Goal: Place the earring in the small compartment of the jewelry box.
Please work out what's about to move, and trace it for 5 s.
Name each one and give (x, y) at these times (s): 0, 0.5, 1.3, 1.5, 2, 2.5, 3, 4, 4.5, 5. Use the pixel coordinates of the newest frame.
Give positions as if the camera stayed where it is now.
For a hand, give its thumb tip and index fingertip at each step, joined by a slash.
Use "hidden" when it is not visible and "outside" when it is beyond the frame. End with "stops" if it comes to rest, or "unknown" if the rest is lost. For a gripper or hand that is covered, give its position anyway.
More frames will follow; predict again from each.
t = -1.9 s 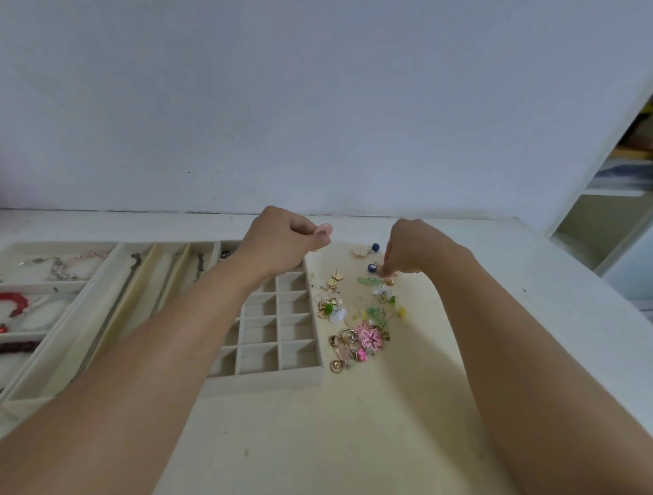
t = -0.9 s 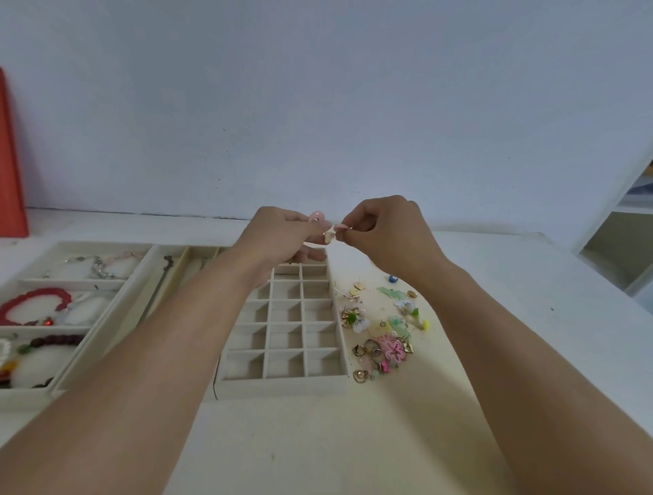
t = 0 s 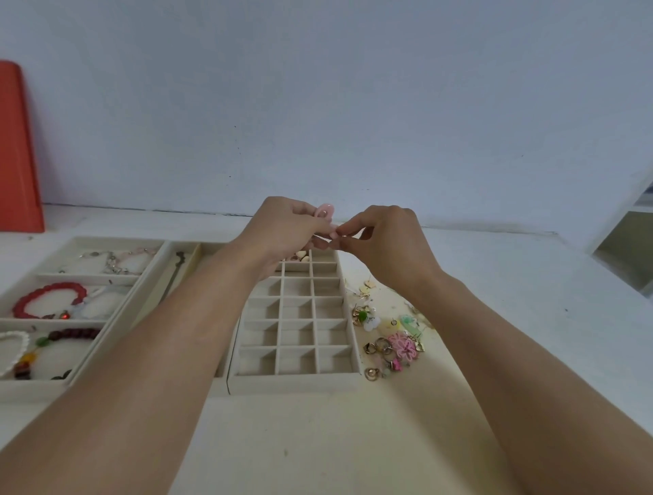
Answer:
pink ring earring with cream heart: (324, 211) (323, 222) (325, 225) (316, 224) (298, 216) (289, 213) (292, 212) (293, 220) (300, 233) (323, 243)
pink ring earring with cream heart: (333, 238) (330, 234) (338, 235) (340, 233) (322, 249) (318, 257) stops
left hand: (336, 232)/(332, 229) (332, 239)/(328, 228) (333, 243)/(330, 233) (326, 220)/(319, 234) (305, 213)/(300, 221) (296, 205)/(292, 217) (299, 206)/(294, 216) (303, 212)/(296, 218) (307, 233)/(294, 230) (300, 234)/(294, 226)
right hand: (331, 235)/(335, 235) (346, 236)/(345, 231) (339, 238)/(334, 239) (341, 239)/(340, 239) (324, 241)/(322, 247) (319, 255)/(315, 256) (320, 258)/(327, 250) (325, 229)/(322, 234) (300, 223)/(304, 226) (321, 237)/(327, 238)

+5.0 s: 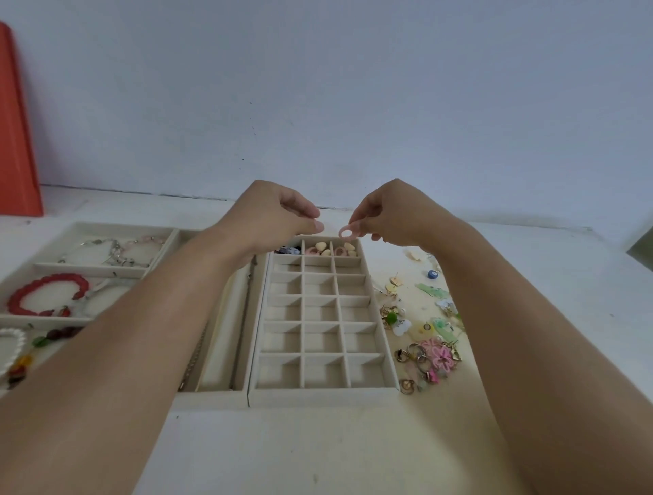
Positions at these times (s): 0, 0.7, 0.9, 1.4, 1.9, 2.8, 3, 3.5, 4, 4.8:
pink ring earring with cream heart: (347, 236) (345, 244) (343, 237) (330, 217) (322, 199) (345, 247) stops
left hand: (323, 226)/(317, 217) (326, 229)/(320, 222) (324, 228)/(319, 223) (338, 209)/(326, 220) (326, 198)/(318, 208) (316, 216)/(317, 216) stops
right hand: (344, 229)/(351, 231) (338, 242)/(350, 243) (338, 231)/(349, 235) (328, 217)/(335, 210) (326, 219)/(328, 211) (340, 241)/(341, 243) (346, 233)/(344, 232) (349, 242)/(356, 242) (349, 248)/(349, 244) (359, 239)/(355, 239)

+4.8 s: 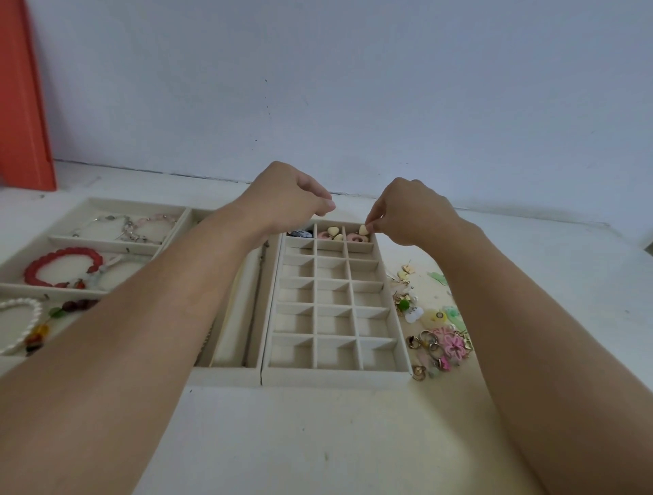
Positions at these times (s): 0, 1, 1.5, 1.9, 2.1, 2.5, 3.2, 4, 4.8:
yellow flower and bead earring: hidden hidden (484, 320) (484, 320) (484, 320) (484, 320) (484, 320) (409, 251) (295, 240)
yellow flower and bead earring: (439, 315) (439, 315) (439, 315) (439, 315) (436, 308) (432, 293) (423, 268) (354, 208) (260, 191)
left hand: (332, 203)/(332, 204) (332, 203)/(331, 202) (336, 204)/(336, 204) (372, 226)/(368, 221) (384, 235)/(382, 230) (413, 266)/(410, 252) (437, 256)/(422, 257) (358, 195)/(356, 204) (265, 181)/(260, 185)
right hand: (372, 226)/(368, 225) (368, 232)/(366, 230) (384, 178)/(386, 179) (435, 276)/(433, 269) (429, 318)/(430, 304) (435, 300)/(441, 289) (464, 275)/(473, 274) (398, 250)/(411, 252) (294, 242)/(291, 234)

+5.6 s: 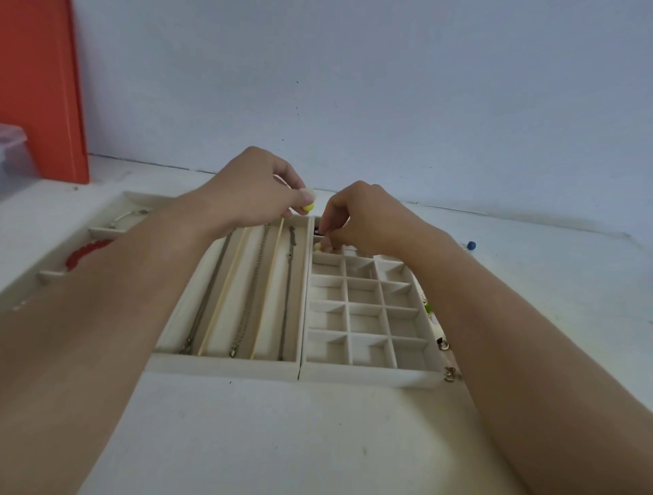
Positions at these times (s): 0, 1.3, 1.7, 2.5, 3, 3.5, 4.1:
yellow flower and bead earring: (307, 205) (328, 202) (338, 236) (336, 246) stops
left hand: (313, 194)/(303, 199) (328, 215)/(320, 227) (312, 232)/(325, 238) (313, 235)/(325, 238) (313, 233)/(323, 233) (307, 219)/(315, 221) (371, 231)/(372, 223)
right hand: (331, 241)/(325, 234) (326, 210)/(328, 203) (339, 243)/(335, 235) (336, 240)/(328, 241) (323, 241)/(330, 241) (335, 229)/(336, 232) (453, 231)/(448, 225)

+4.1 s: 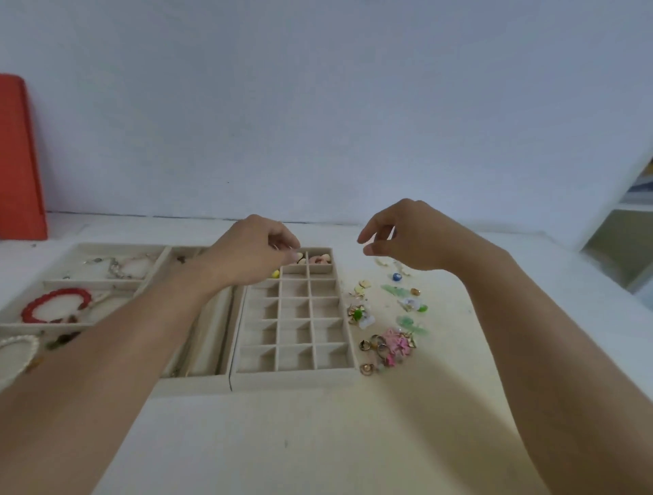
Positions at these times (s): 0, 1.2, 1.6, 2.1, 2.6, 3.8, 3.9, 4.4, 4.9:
pale green flower dangle earring: (397, 291) (389, 259) (387, 261) (383, 269) (371, 258) (276, 231) (272, 230) (280, 236) (280, 238)
pale green flower dangle earring: (407, 322) (407, 322) (407, 322) (409, 326) (402, 274) (292, 259) (291, 263) (291, 270) (289, 271)
left hand: (298, 255)/(299, 248) (378, 262)/(379, 255) (388, 246)/(382, 253) (383, 252)/(381, 256) (367, 246)/(369, 245) (274, 216)/(281, 216) (273, 216)/(281, 215) (276, 221)/(284, 220) (278, 224)/(285, 222)
right hand: (364, 247)/(360, 243) (386, 259)/(390, 259) (385, 270)/(393, 263) (416, 334)/(413, 324) (417, 274)/(412, 276) (302, 256)/(294, 254) (301, 258)/(294, 257) (296, 266)/(293, 265) (296, 268)/(294, 266)

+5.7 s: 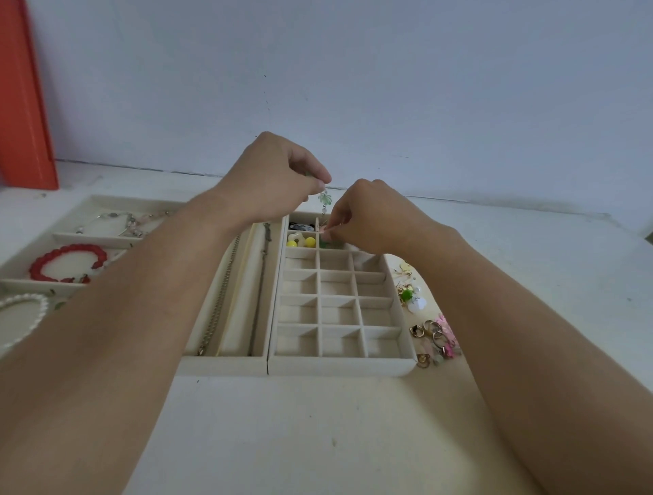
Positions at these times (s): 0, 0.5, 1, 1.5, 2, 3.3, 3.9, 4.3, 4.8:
pale green flower dangle earring: (325, 199) (324, 200) (324, 199) (325, 198) (328, 198) (334, 225) (338, 240) stops
left hand: (320, 182)/(327, 181) (319, 183)/(327, 181) (319, 183)/(327, 181) (322, 181)/(328, 175) (342, 211)/(317, 171) (321, 210)/(301, 162) (325, 205)/(305, 168) (329, 203)/(309, 172) (325, 199)/(310, 175)
right hand: (321, 231)/(328, 231) (324, 231)/(328, 239) (335, 240)/(330, 241) (342, 230)/(337, 230) (328, 185)/(323, 192) (341, 221)/(338, 219) (343, 242)/(339, 242) (341, 240)/(332, 248) (333, 237)/(329, 244)

